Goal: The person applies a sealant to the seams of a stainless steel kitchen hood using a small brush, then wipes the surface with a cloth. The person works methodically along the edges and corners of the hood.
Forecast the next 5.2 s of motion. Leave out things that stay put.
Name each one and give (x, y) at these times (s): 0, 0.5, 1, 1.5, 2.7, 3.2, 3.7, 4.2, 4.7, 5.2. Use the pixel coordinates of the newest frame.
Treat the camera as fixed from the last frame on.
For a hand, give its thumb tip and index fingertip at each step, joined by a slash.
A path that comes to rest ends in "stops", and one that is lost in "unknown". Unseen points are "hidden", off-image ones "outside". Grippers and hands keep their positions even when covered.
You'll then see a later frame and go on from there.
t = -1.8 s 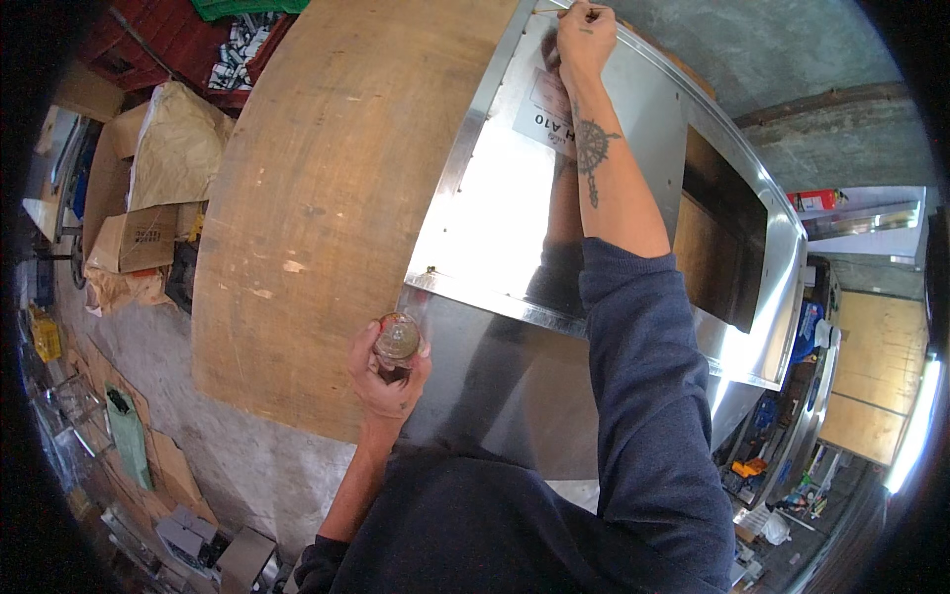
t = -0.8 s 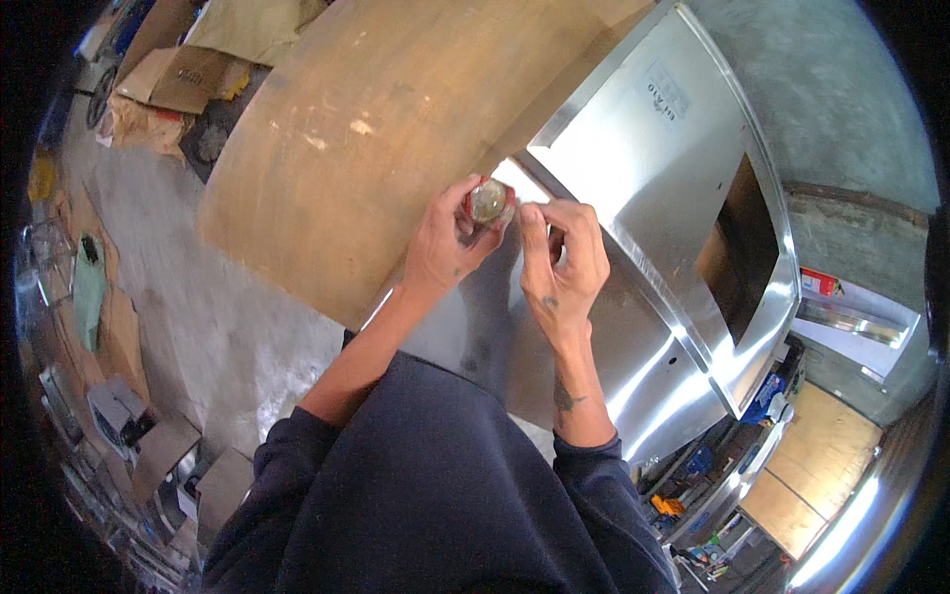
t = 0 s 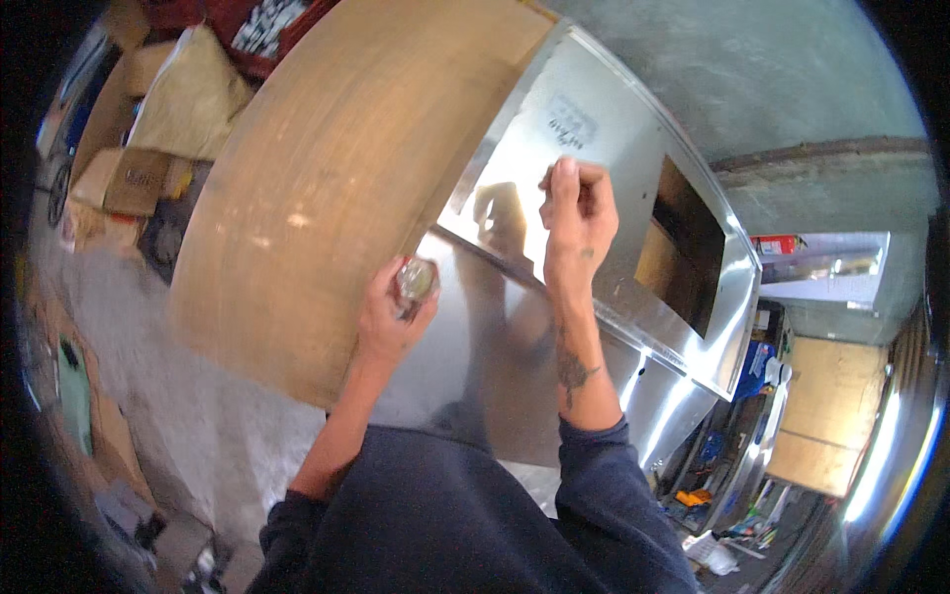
small clear plastic cup with red label: (416, 281) (402, 292) (398, 301) (400, 298) (414, 284) (425, 270) (425, 270) (414, 280) (405, 303) (399, 302)
thin wooden applicator brush: (551, 168) (597, 49) (592, 43) (590, 43) (583, 107) (471, 290) (455, 272) (607, 81) (598, 32) (590, 30)
left hand: (433, 294)/(395, 257) (420, 309)/(383, 274) (416, 319)/(375, 284) (419, 316)/(381, 282) (433, 302)/(395, 265) (442, 291)/(404, 251) (442, 287)/(404, 252) (430, 299)/(394, 261) (415, 321)/(383, 284) (419, 322)/(381, 288)
right hand: (566, 163)/(555, 174) (611, 42)/(603, 52) (606, 37)/(601, 45) (601, 37)/(595, 44) (599, 106)/(589, 117) (472, 291)/(478, 287) (461, 274)/(468, 272) (622, 77)/(606, 86) (609, 23)/(602, 30) (601, 19)/(595, 25)

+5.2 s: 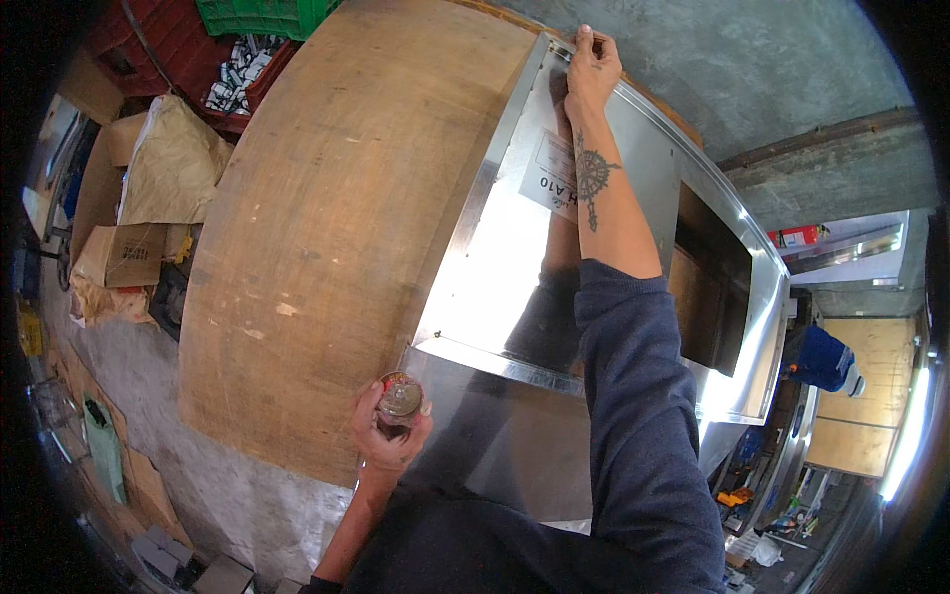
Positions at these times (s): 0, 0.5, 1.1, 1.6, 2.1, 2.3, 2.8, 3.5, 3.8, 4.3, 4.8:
right hand: (584, 25)/(579, 33) (581, 26)/(576, 34) (589, 28)/(582, 34) (598, 39)/(589, 48) stops

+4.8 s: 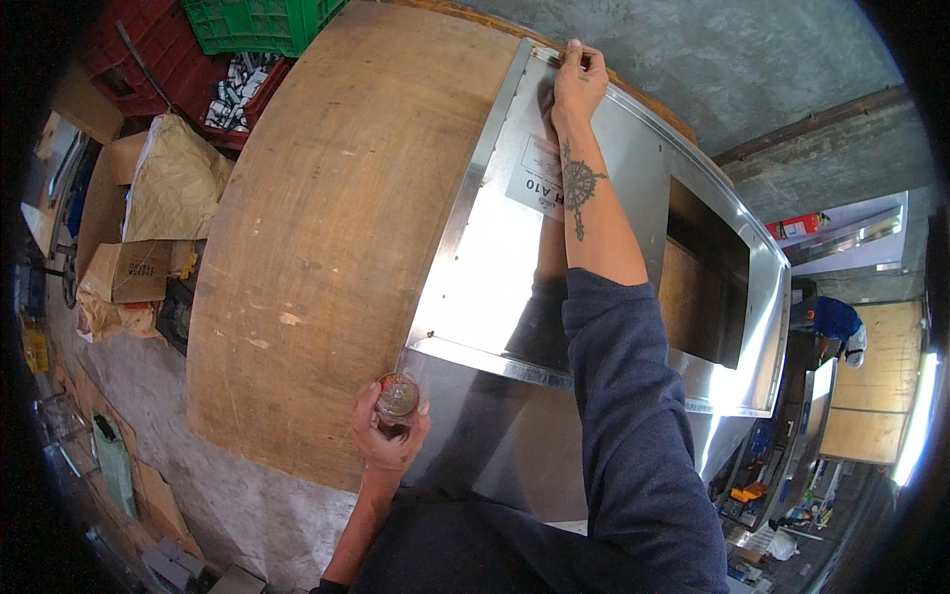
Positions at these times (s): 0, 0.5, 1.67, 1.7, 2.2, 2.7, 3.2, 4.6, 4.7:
small clear plastic cup with red label: (396, 396) (397, 397) (396, 403) (396, 403) (397, 396) (400, 378) (370, 355) (727, 498) (733, 493)
thin wooden applicator brush: (563, 53) (564, 55) (561, 59) (562, 58) (563, 53) (577, 75) (629, 466) (746, 521) (753, 508)
left hand: (419, 410)/(372, 388) (421, 407)/(372, 389) (420, 414)/(371, 392) (421, 415)/(371, 393) (419, 409)/(373, 389) (424, 386)/(379, 359) (400, 365)/(357, 327) (715, 505)/(738, 490) (720, 500)/(743, 485)
right hand: (575, 41)/(566, 52) (576, 41)/(569, 52) (574, 46)/(566, 56) (573, 47)/(566, 57) (574, 41)/(567, 50) (589, 69)/(580, 80) (644, 471)/(631, 462) (746, 522)/(747, 519) (753, 509)/(755, 506)

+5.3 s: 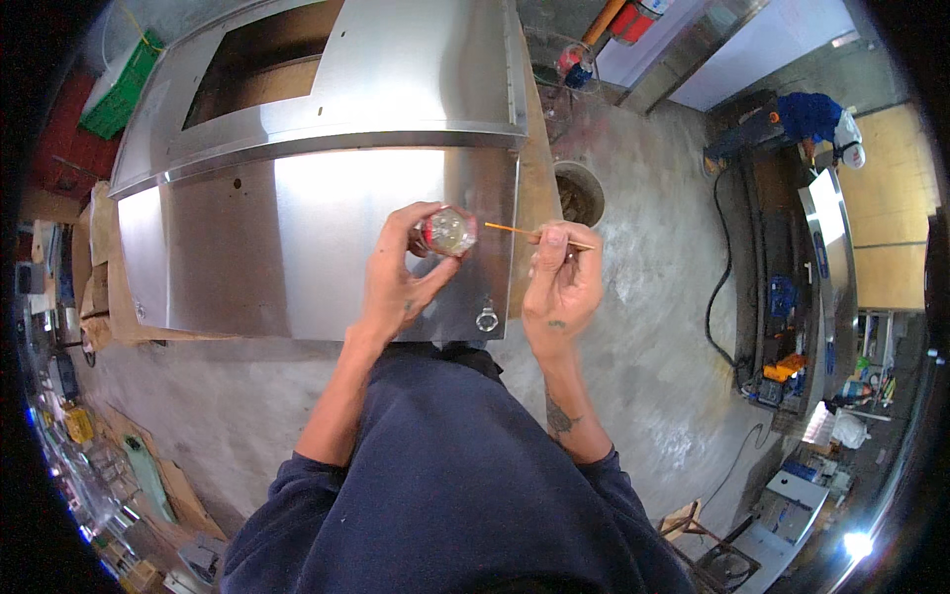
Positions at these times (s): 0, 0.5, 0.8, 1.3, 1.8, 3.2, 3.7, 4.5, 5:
small clear plastic cup with red label: (448, 232) (370, 73) (373, 57) (374, 59) (375, 59) (375, 56) (368, 57) (477, 280) (575, 234)
thin wooden applicator brush: (534, 235) (573, 126) (564, 122) (548, 116) (545, 123) (545, 125) (591, 140) (675, 275) (631, 218)
left hand: (455, 256)/(436, 205) (388, 90)/(358, 61) (390, 69)/(362, 46) (391, 74)/(363, 49) (393, 72)/(364, 49) (393, 69)/(364, 46) (388, 70)/(356, 51) (503, 290)/(454, 262) (587, 255)/(557, 212)
right hand: (546, 234)/(546, 233) (594, 125)/(585, 131) (582, 117)/(576, 124) (556, 106)/(558, 111) (554, 110)/(557, 116) (559, 108)/(561, 111) (616, 134)/(607, 139) (695, 271)/(678, 269) (631, 225)/(632, 210)

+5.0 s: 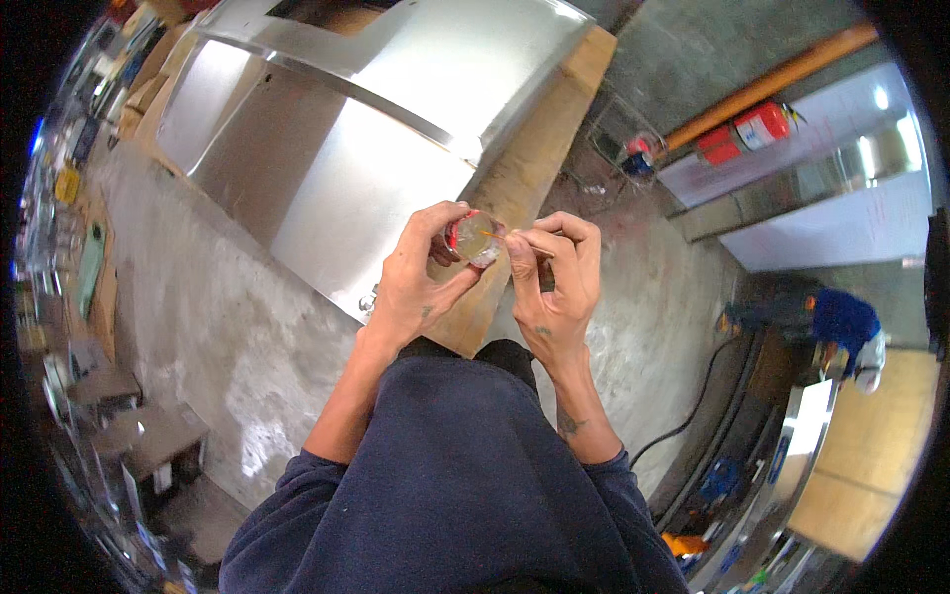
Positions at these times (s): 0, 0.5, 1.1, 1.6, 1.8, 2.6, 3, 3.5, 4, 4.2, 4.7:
small clear plastic cup with red label: (473, 238) (436, 220) (429, 242) (423, 229) (423, 225) (424, 221) (433, 213) (444, 215) (435, 211) (406, 206) (354, 165)
thin wooden applicator brush: (512, 239) (543, 111) (485, 108) (486, 119) (486, 119) (487, 122) (494, 103) (460, 190) (491, 97) (498, 80) (501, 95)
left hand: (480, 266)/(464, 208) (452, 241)/(413, 198) (456, 241)/(405, 235) (449, 227)/(396, 227) (449, 224)/(396, 224) (450, 221)/(397, 220) (462, 221)/(406, 207) (466, 231)/(414, 202) (459, 224)/(408, 202) (430, 201)/(381, 206) (373, 153)/(337, 173)
right hand: (508, 245)/(518, 233) (555, 101)/(551, 105) (482, 99)/(486, 104) (482, 115)/(486, 112) (481, 116)/(486, 112) (484, 117)/(487, 113) (491, 95)/(492, 99) (462, 196)/(458, 179) (493, 80)/(495, 87) (498, 60)/(499, 69) (494, 84)/(498, 91)

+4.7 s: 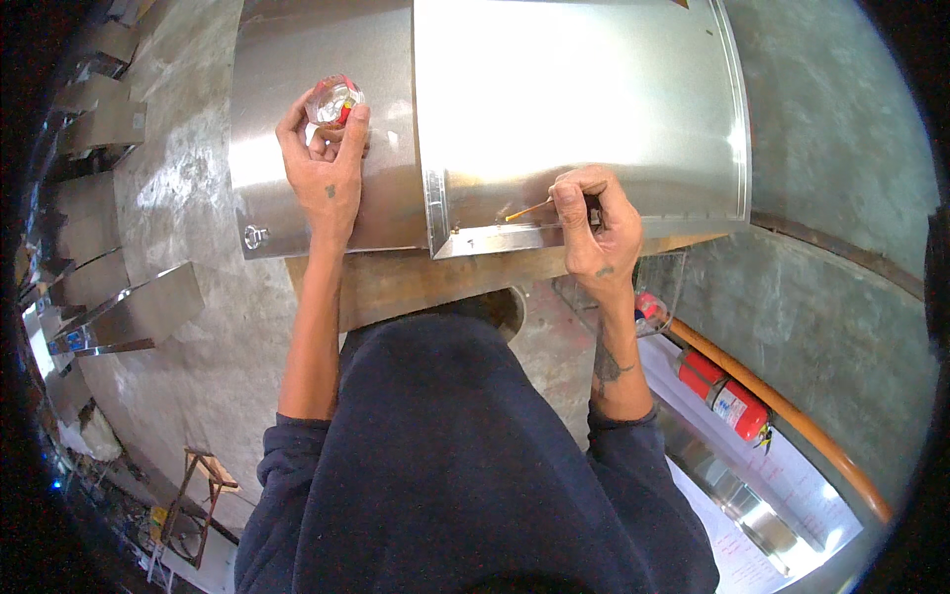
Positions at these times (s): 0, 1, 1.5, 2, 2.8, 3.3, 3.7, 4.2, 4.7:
small clear plastic cup with red label: (334, 104) (337, 105) (337, 104) (451, 3) (552, 36) (549, 26) stops
thin wooden applicator brush: (549, 202) (541, 211) (548, 211) (608, 171) (591, 56) (616, 176) (577, 211) (578, 210) (595, 204)
left hand: (362, 111)/(316, 94) (362, 110)/(318, 92) (362, 112)/(317, 91) (475, 39)/outside (544, 68)/(557, 6) (548, 63)/outside (550, 61)/outside stops
right hand: (558, 185)/(557, 192) (542, 196)/(550, 204) (562, 190)/(562, 200) (635, 161)/(619, 163) (598, 54)/(604, 54) (636, 163)/(626, 167) (588, 191)/(589, 197) (583, 194)/(584, 199) (608, 187)/(605, 193)

